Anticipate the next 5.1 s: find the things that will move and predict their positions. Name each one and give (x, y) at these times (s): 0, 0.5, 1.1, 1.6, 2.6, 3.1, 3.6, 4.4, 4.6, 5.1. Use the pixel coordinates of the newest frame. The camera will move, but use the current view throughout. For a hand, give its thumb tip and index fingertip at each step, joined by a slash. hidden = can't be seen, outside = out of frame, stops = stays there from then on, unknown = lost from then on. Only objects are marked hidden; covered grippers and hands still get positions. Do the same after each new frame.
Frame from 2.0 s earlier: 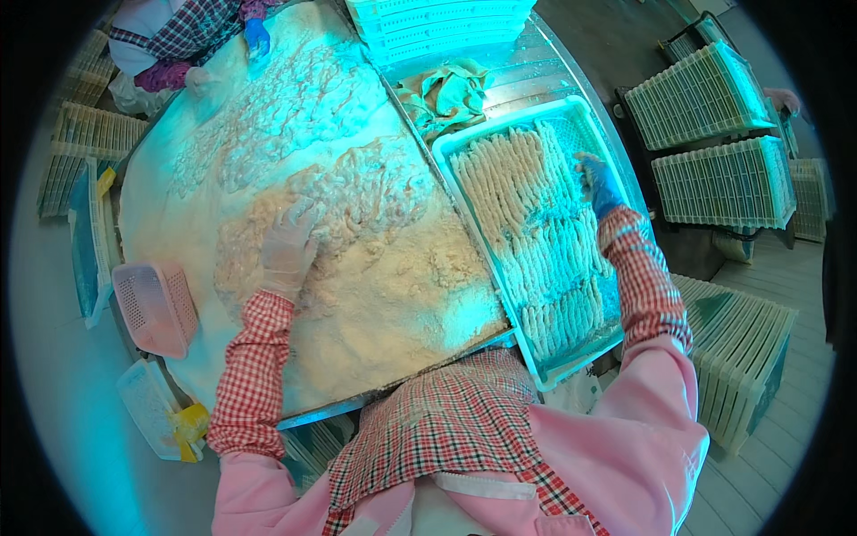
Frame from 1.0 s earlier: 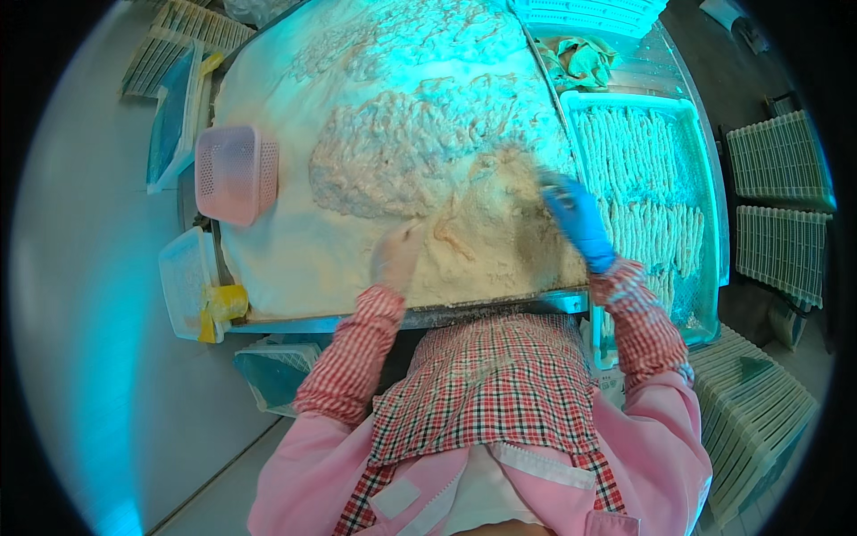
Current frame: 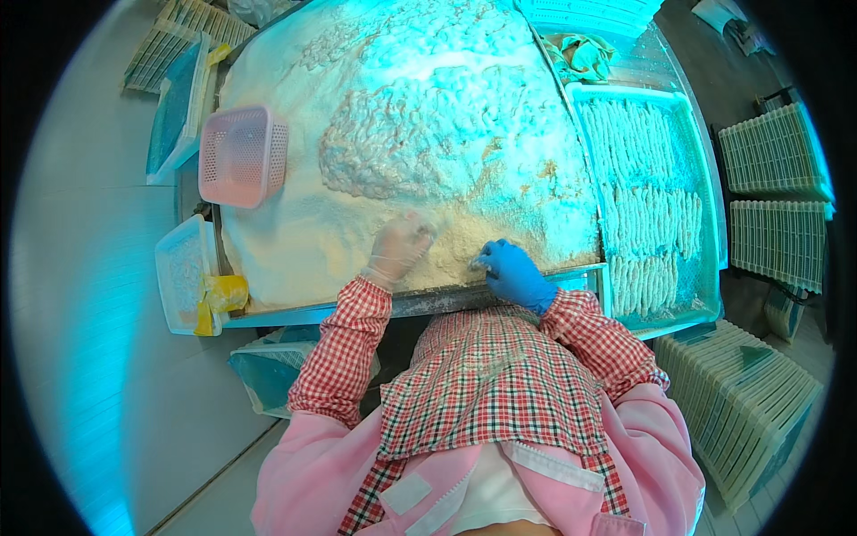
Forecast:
floured meat strip: (466, 229) (468, 233) (561, 212) (681, 150) hidden hidden hidden hidden hidden hidden
floured meat strip: hidden hidden hidden hidden hidden (462, 200) (463, 207) (489, 198) (499, 204) (504, 207)
left hand: (426, 235)/(428, 225) (473, 247)/(465, 222) (527, 166)/(517, 133) (454, 122)/(458, 101) (491, 163)/(484, 152) (469, 210)/(460, 197) (471, 220)/(463, 206) (482, 214)/(476, 197) (489, 219)/(485, 198) (508, 205)/(505, 176)
right hand: (488, 271)/(473, 259) (483, 211)/(470, 214) (580, 191)/(561, 182) (683, 135)/(679, 141) (571, 158)/(569, 131) (554, 168)/(556, 159) (550, 177)/(550, 163) (530, 179)/(510, 179) (518, 183)/(498, 185) (507, 213)/(497, 192)

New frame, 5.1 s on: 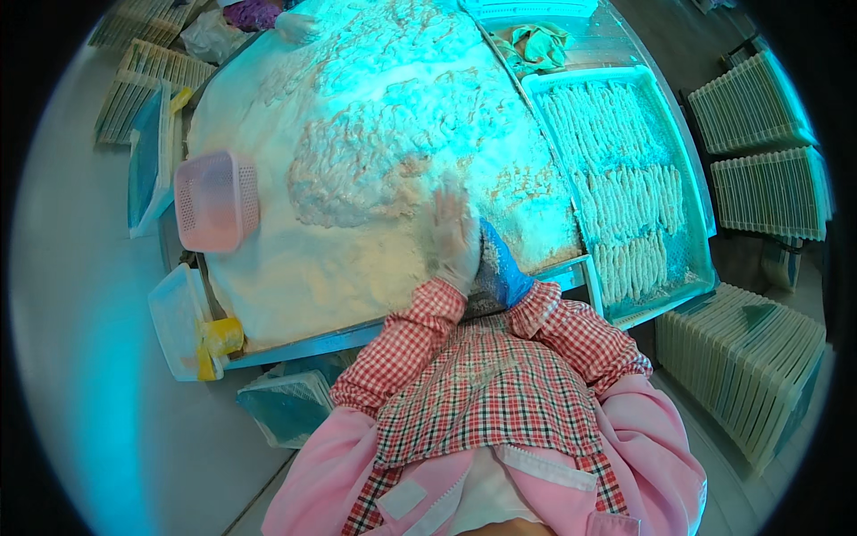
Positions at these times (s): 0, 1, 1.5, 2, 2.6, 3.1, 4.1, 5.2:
floured meat strip: (477, 215) (488, 218) (453, 262) (441, 256) (418, 260) (400, 262) (395, 253) (399, 269)
left hand: (480, 214)/(473, 184) (478, 235)/(470, 221) (425, 243)/(404, 217) (354, 272)/(349, 265) (412, 262)/(398, 230) (358, 271)/(341, 255) (354, 266)/(336, 256) (364, 266)/(342, 243)
right hand: (480, 221)/(469, 200) (510, 204)/(483, 204) (453, 242)/(438, 237) (439, 225)/(430, 245) (413, 253)/(397, 231) (395, 245)/(384, 255) (410, 225)/(382, 225) (411, 242)/(391, 242)

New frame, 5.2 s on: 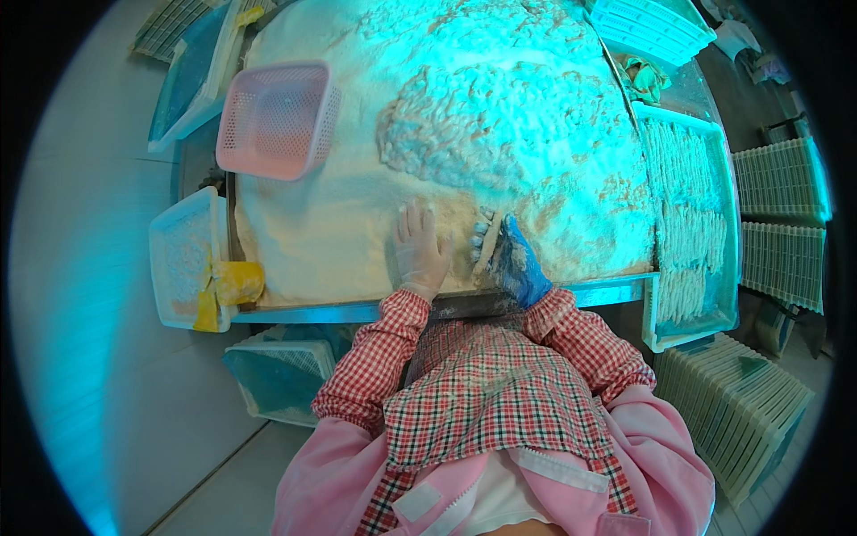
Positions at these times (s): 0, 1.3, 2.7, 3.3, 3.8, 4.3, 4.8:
floured meat strip: (487, 245) (704, 306) hidden hidden hidden hidden hidden
floured meat strip: hidden hidden (528, 230) (512, 239) (627, 256) (702, 272) (721, 257)
left hand: (448, 234)/(430, 204) (428, 156)/(425, 142) (532, 222)/(521, 199) (507, 237)/(501, 217) (567, 231)/(565, 202) (477, 113)/(467, 102) (456, 92)/(444, 85)
right hand: (511, 220)/(483, 216) (724, 293)/(707, 285) (563, 246)/(553, 229) (549, 250)/(548, 241) (564, 224)/(545, 210) (715, 251)/(702, 246) (731, 249)/(725, 244)

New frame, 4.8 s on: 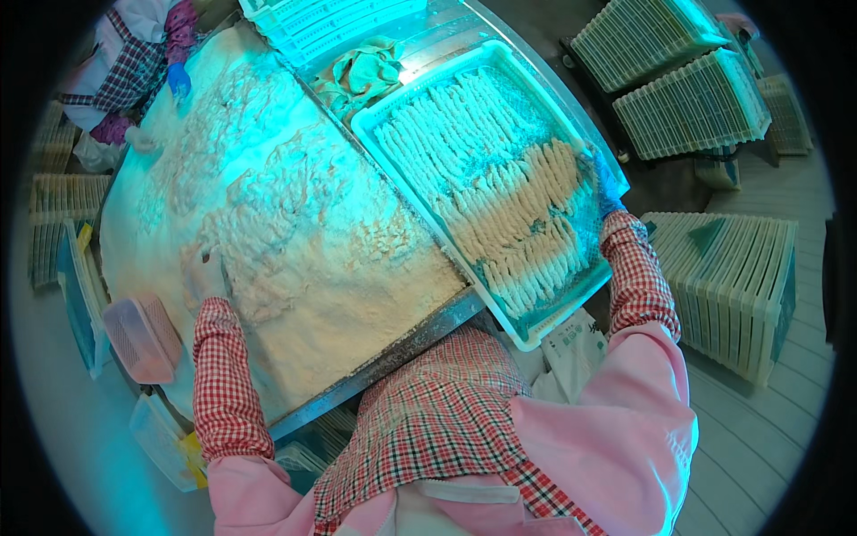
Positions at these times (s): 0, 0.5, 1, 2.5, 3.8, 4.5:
floured meat strip: hidden (310, 326) hidden (525, 92) hidden hidden
floured meat strip: hidden hidden hidden hidden (299, 332) (325, 313)
left hand: (212, 247)/(204, 244) (300, 333)/(294, 318) (315, 331)/(297, 311) (215, 255)/(205, 250) (311, 341)/(299, 329) (329, 319)/(306, 301)
right hand: (593, 160)/(585, 156) (442, 234)/(437, 209) (360, 329)/(345, 312) (530, 71)/(518, 79) (350, 320)/(330, 306) (341, 299)/(333, 304)

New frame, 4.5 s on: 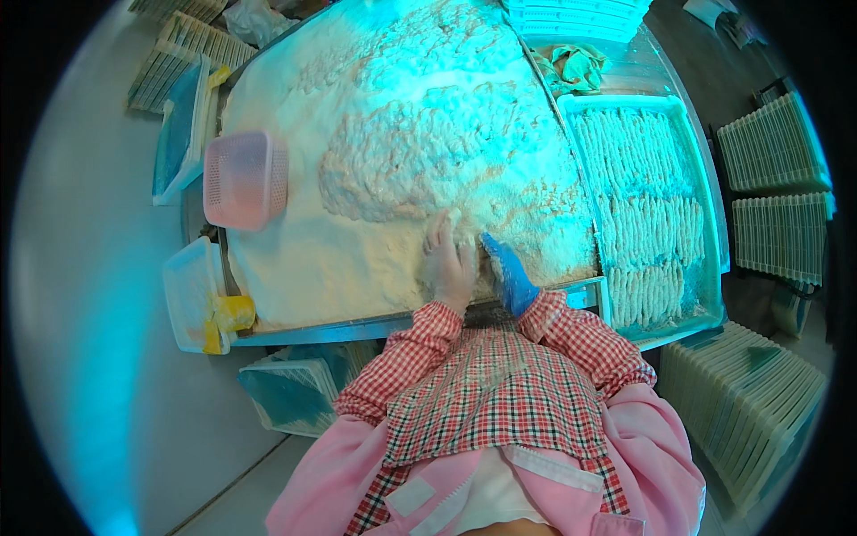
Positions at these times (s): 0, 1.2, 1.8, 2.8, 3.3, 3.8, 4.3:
floured meat strip: hidden hidden (443, 259) (586, 282) (647, 294) (691, 293) (684, 304)
left hand: (473, 245)/(460, 219) (409, 183)/(411, 181) (439, 257)/(435, 243) (510, 244)/(500, 209) (424, 167)/(414, 144) (407, 146)/(393, 138) (397, 140)/(395, 140)
right hand: (488, 234)/(476, 236) (691, 286)/(696, 287) (487, 247)/(478, 224) (488, 229)/(470, 223) (658, 274)/(648, 267) (711, 274)/(699, 266) (689, 309)/(694, 305)

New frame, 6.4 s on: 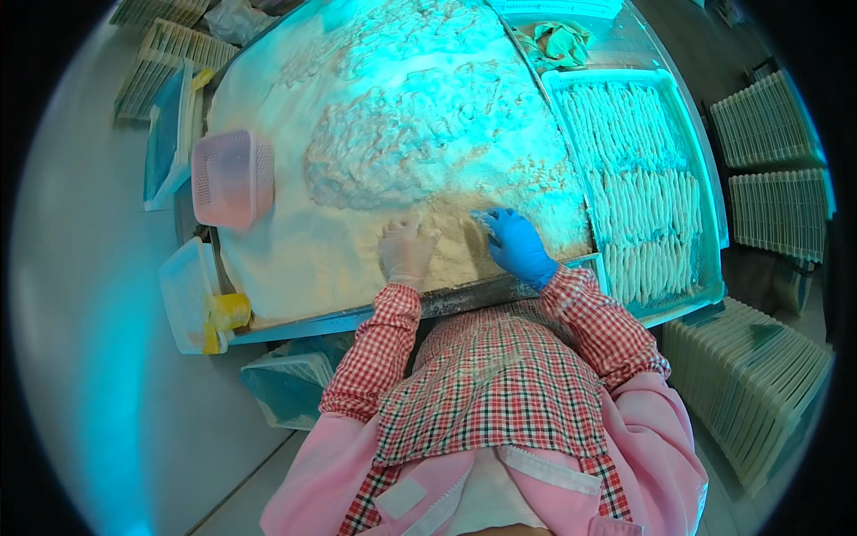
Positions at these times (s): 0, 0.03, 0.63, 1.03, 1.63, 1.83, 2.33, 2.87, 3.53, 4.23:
floured meat strip: hidden hidden (436, 226) (465, 225) (574, 188) (672, 155) (677, 136) hidden hidden hidden
floured meat strip: hidden hidden hidden hidden hidden hidden hidden (457, 188) (455, 200) (455, 222)
left hand: (433, 232)/(419, 212) (428, 232)/(413, 212) (414, 244)/(408, 229) (467, 238)/(460, 220) (497, 134)/(481, 105) (427, 86)/(415, 70) (423, 79)/(418, 72) (436, 195)/(434, 183) (446, 216)/(454, 201) (452, 241)/(450, 217)
right hand: (491, 238)/(477, 217) (494, 238)/(480, 218) (486, 257)/(476, 246) (486, 207)/(475, 206) (584, 160)/(568, 158) (678, 130)/(670, 131) (684, 119)/(676, 126) (625, 125)/(621, 110) (511, 207)/(498, 184) (489, 256)/(478, 241)

